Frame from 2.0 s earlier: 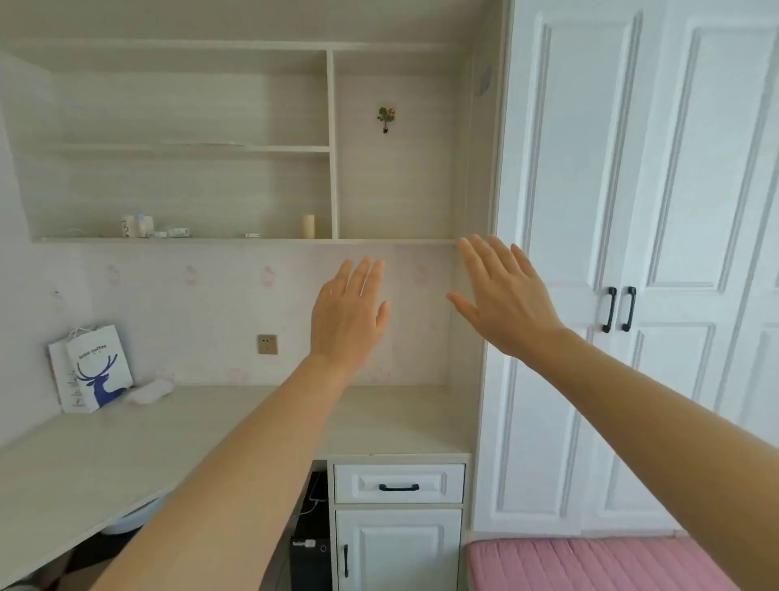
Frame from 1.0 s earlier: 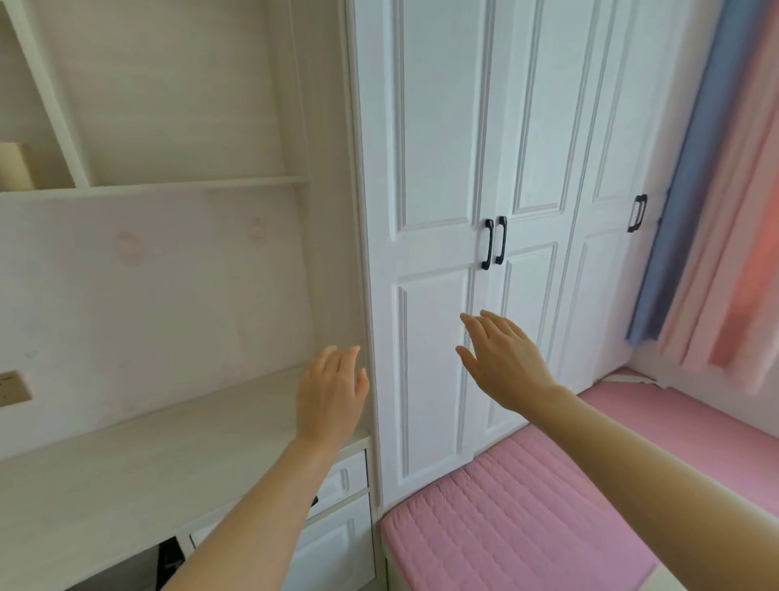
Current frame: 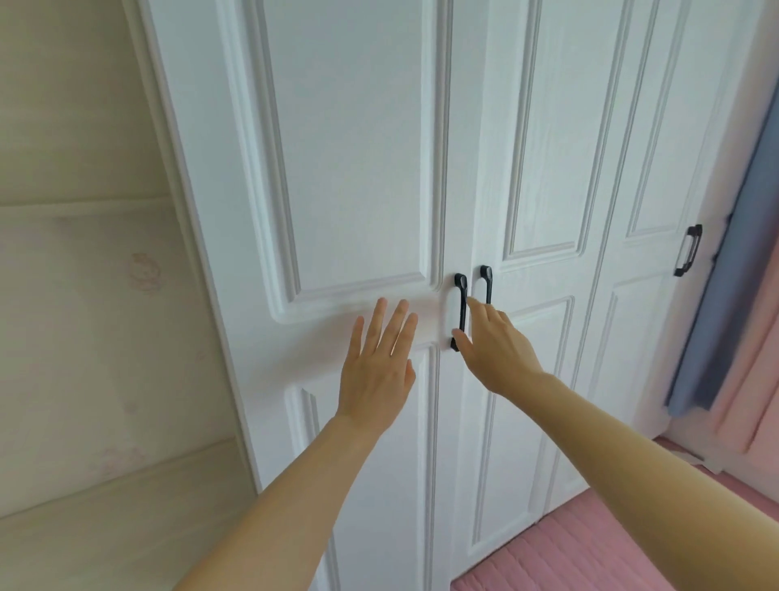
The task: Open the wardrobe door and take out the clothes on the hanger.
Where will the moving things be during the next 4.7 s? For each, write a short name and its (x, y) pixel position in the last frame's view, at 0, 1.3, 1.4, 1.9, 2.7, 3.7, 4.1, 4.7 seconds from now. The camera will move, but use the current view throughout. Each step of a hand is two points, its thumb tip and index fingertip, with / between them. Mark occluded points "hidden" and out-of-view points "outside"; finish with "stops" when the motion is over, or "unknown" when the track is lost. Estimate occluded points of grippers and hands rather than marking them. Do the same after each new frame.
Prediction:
white panelled wardrobe door with black handle: (353, 274) (364, 283) (364, 288) (370, 316) (314, 414) (142, 503) (179, 460) (171, 440)
left hand: (400, 360)/(407, 316) (407, 362)/(425, 315) (419, 373)/(430, 323) (517, 424)/(508, 371) (493, 531)/(502, 523) outside outside outside
right hand: (457, 328)/(471, 300) (483, 325)/(498, 292) (488, 332)/(506, 299) (532, 320)/(535, 331) (558, 433)/(527, 434) outside outside outside/(341, 587)

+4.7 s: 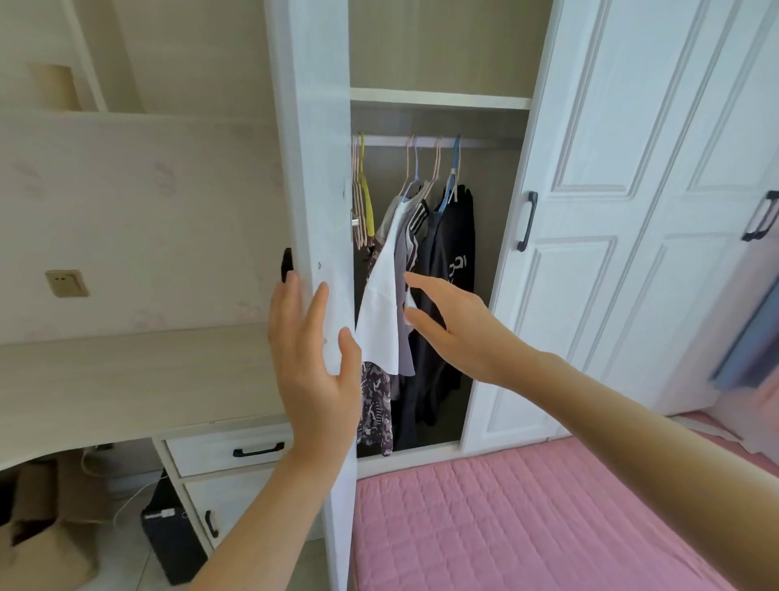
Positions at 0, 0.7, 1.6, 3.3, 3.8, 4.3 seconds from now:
camouflage jacket with grey lining on pink hanger: (375, 390) (375, 390) (375, 390) (411, 263) (423, 333) (460, 420)
white T-shirt on light blue hanger: (382, 305) (382, 305) (382, 305) (448, 234) (469, 289) (530, 387)
left hand: (341, 328)/(321, 288) (419, 296)/(413, 264) (393, 228)/(383, 210) (413, 175)/(417, 175) (417, 231)/(428, 230) (453, 273)/(465, 272)
right hand: (404, 308)/(403, 271) (442, 285)/(441, 265) (397, 208)/(408, 194) (438, 192)/(432, 193) (457, 231)/(444, 230) (497, 267)/(476, 273)

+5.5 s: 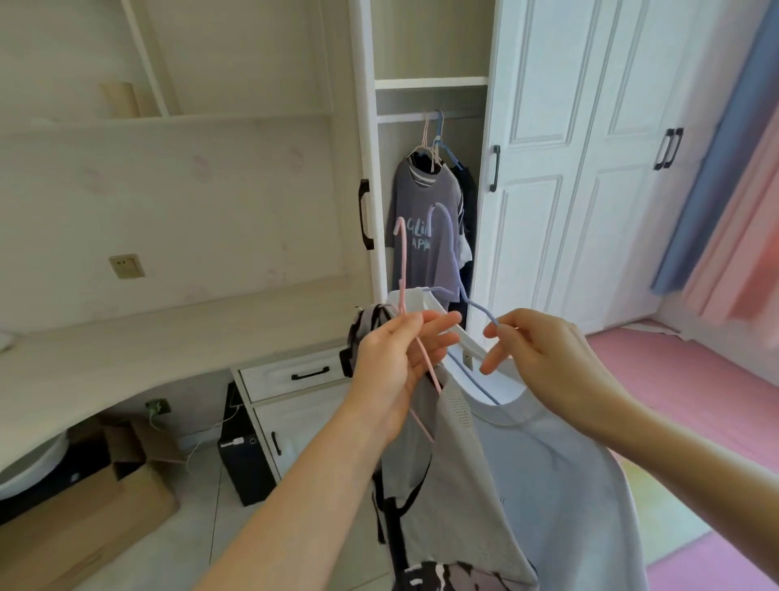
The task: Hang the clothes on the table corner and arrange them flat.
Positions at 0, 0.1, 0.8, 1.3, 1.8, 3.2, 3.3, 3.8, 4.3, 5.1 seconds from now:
camouflage jacket with grey lining on pink hanger: (444, 500) (448, 512) (436, 564) outside (158, 576) outside outside outside outside outside
white T-shirt on light blue hanger: (554, 494) (568, 503) (606, 550) (130, 405) (276, 452) outside outside outside outside outside
left hand: (419, 315)/(444, 319) (403, 320)/(430, 319) (353, 329)/(354, 316) (269, 360)/(266, 339) (43, 407)/(89, 371) outside outside outside outside outside
right hand: (503, 322)/(483, 339) (500, 327)/(484, 347) (413, 359)/(405, 384) (319, 399)/(312, 424) (111, 431)/(99, 461) outside outside outside outside outside

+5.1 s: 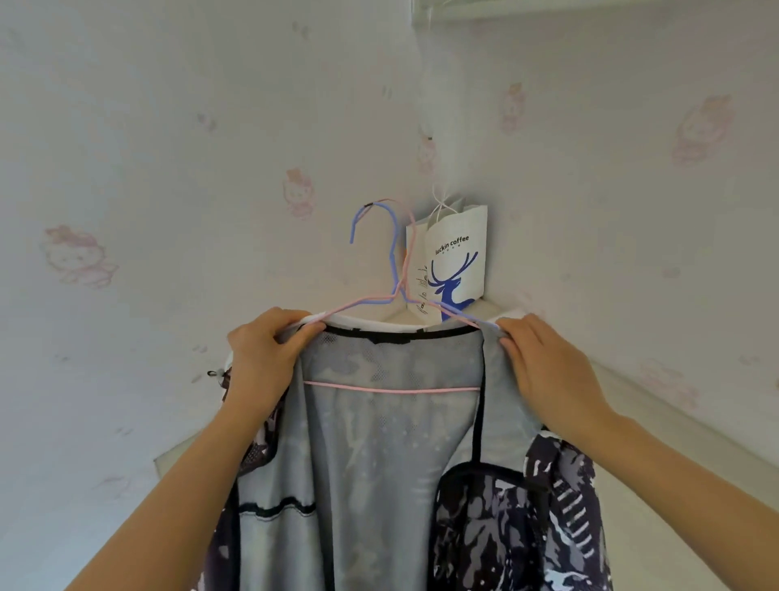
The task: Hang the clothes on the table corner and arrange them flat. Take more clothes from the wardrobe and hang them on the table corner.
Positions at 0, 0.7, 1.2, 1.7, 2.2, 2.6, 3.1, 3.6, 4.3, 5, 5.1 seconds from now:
camouflage jacket with grey lining on pink hanger: (402, 475) (422, 423) (419, 433) (424, 439) (419, 442) (413, 461) (404, 499) (401, 509) stops
white T-shirt on light blue hanger: (383, 325) (399, 338) (395, 343) (282, 408) stops
left hand: (316, 321)/(318, 319) (373, 336)/(368, 336) (364, 343)/(364, 343) (364, 346)/(363, 345) (383, 360)/(371, 347) (397, 398)/(386, 378) (398, 506)/(393, 479) outside/(395, 584) outside unknown
right hand: (503, 338)/(498, 334) (468, 330)/(472, 338) (463, 335)/(466, 338) (463, 339)/(464, 339) (456, 350)/(460, 338) (447, 393)/(455, 371) (441, 531)/(457, 501) outside outside unknown

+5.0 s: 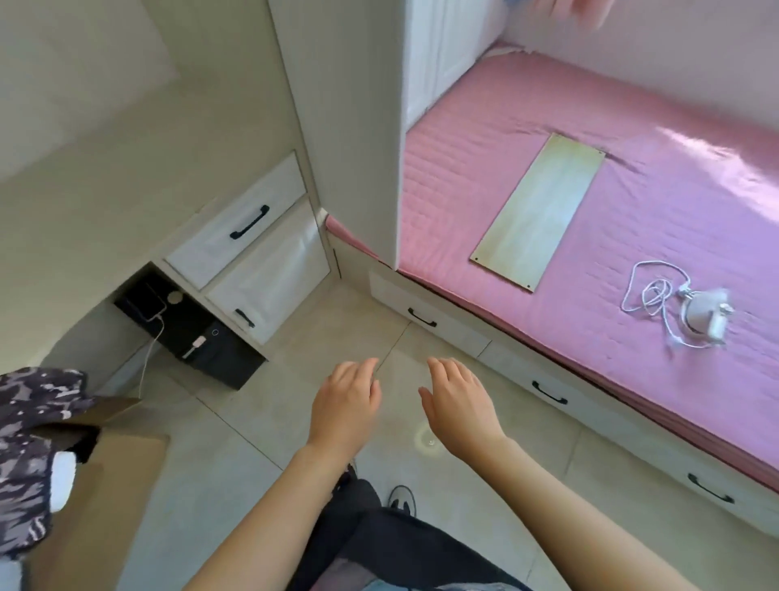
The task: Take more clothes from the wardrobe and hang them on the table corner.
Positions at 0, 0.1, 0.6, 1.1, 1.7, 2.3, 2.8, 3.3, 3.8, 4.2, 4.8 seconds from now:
purple-grey lettered T-shirt on pink hanger: hidden hidden hidden outside outside outside outside outside outside (300, 3) outside
left hand: (375, 382)/(374, 362) (395, 374)/(396, 353) (438, 271)/(442, 251) (452, 199)/(454, 183) (443, 107)/(438, 89) outside outside outside outside outside outside
right hand: (421, 388)/(430, 360) (442, 373)/(453, 345) (486, 262)/(494, 250) (490, 192)/(496, 182) (482, 99)/(480, 87) outside outside outside outside outside outside

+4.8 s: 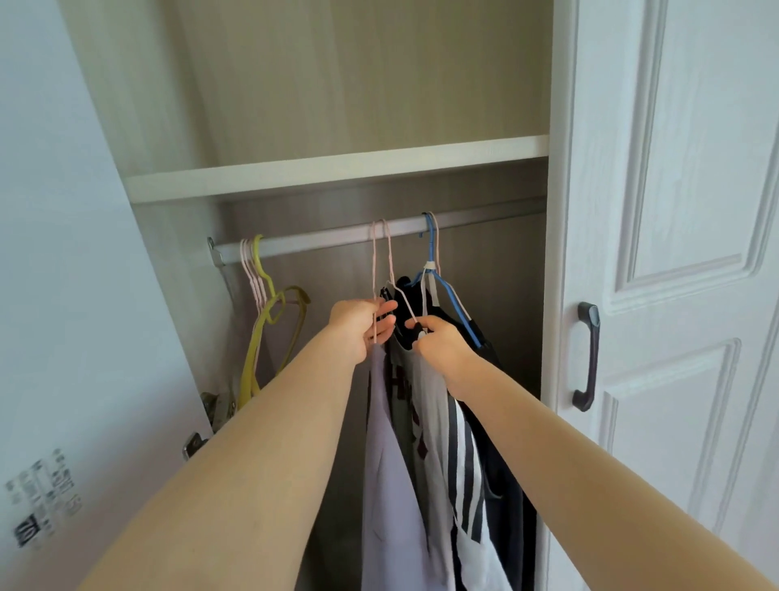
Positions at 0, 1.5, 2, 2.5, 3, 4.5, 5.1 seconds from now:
purple-grey lettered T-shirt on pink hanger: (389, 487) outside hidden hidden hidden hidden hidden
white jersey with black stripes on pink hanger: (448, 469) outside outside hidden hidden hidden hidden
left hand: (375, 306)/(383, 306) outside unknown
right hand: (424, 344)/(410, 326) outside unknown

